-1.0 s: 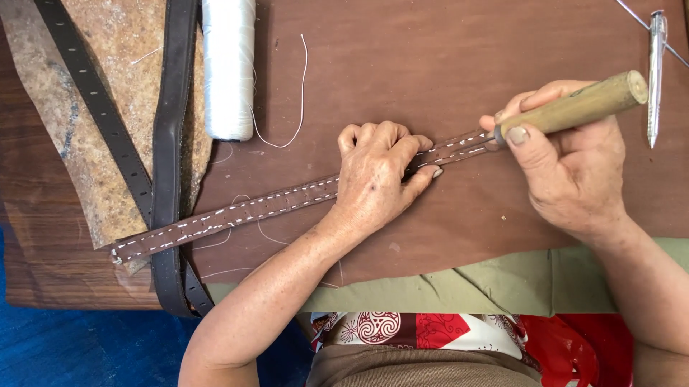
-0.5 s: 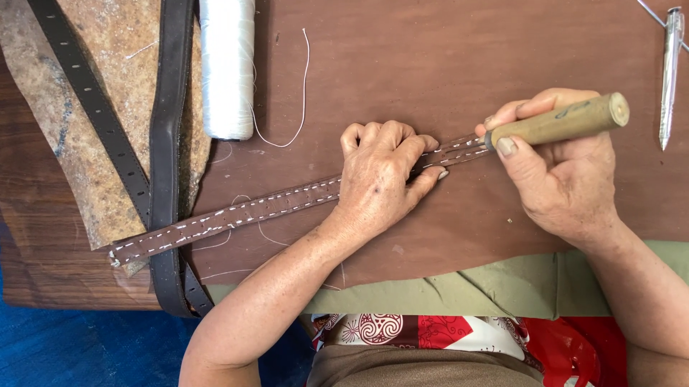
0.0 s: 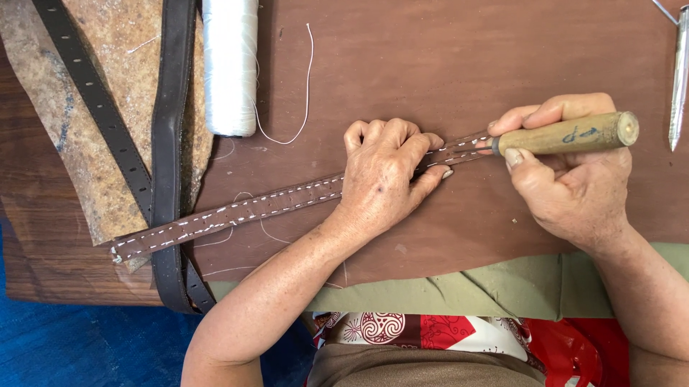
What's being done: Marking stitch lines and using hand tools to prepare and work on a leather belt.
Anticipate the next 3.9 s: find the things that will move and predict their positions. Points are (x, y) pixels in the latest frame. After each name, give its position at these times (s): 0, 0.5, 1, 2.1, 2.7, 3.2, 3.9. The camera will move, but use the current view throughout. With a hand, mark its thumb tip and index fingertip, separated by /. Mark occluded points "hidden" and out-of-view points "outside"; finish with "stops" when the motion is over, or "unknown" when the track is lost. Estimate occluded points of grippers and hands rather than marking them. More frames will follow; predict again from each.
wooden-handled awl: (554, 138) (551, 139) (535, 148) (547, 111) (544, 120) (521, 130) (498, 151)
left hand: (442, 169)/(437, 142) (444, 169)/(437, 143) (444, 168)/(438, 143) (443, 170)/(438, 143) (444, 169)/(438, 142) (448, 173)/(440, 128) (532, 179)/(543, 135)
right hand: (513, 146)/(540, 122) (510, 147)/(535, 125) (511, 160)/(508, 136) (514, 139)/(517, 112) (509, 145)/(508, 124) (502, 160)/(487, 141) (485, 177)/(458, 155)

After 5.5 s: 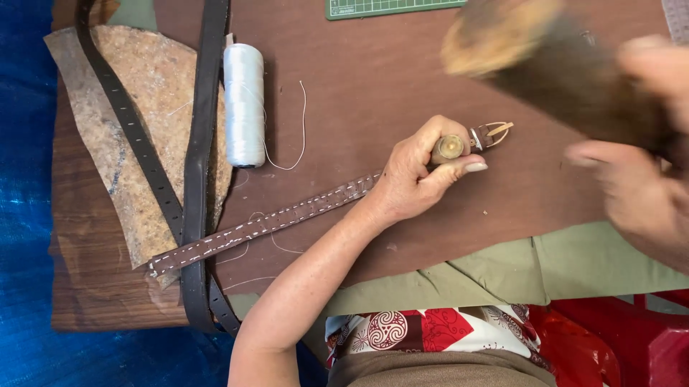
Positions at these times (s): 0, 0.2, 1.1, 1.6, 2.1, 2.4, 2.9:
wooden-handled awl: (448, 148) (443, 143) (403, 116) (383, 105) (366, 103) (386, 105) (394, 113)
wooden club mallet: (565, 77) (517, 105) (605, 32) (618, 53) (606, 56) hidden hidden
left hand: (480, 164)/(458, 154) (473, 158)/(465, 152) (438, 117)/(426, 116) (415, 103)/(393, 81) (381, 88)/(374, 87) (405, 104)/(402, 89) (417, 120)/(413, 103)
right hand: (598, 157)/(630, 106) (539, 162)/(581, 142) (603, 70)/(633, 25) (610, 73)/(629, 49) (599, 76)/(597, 41) (579, 82)/(592, 60) (624, 64)/(613, 81)

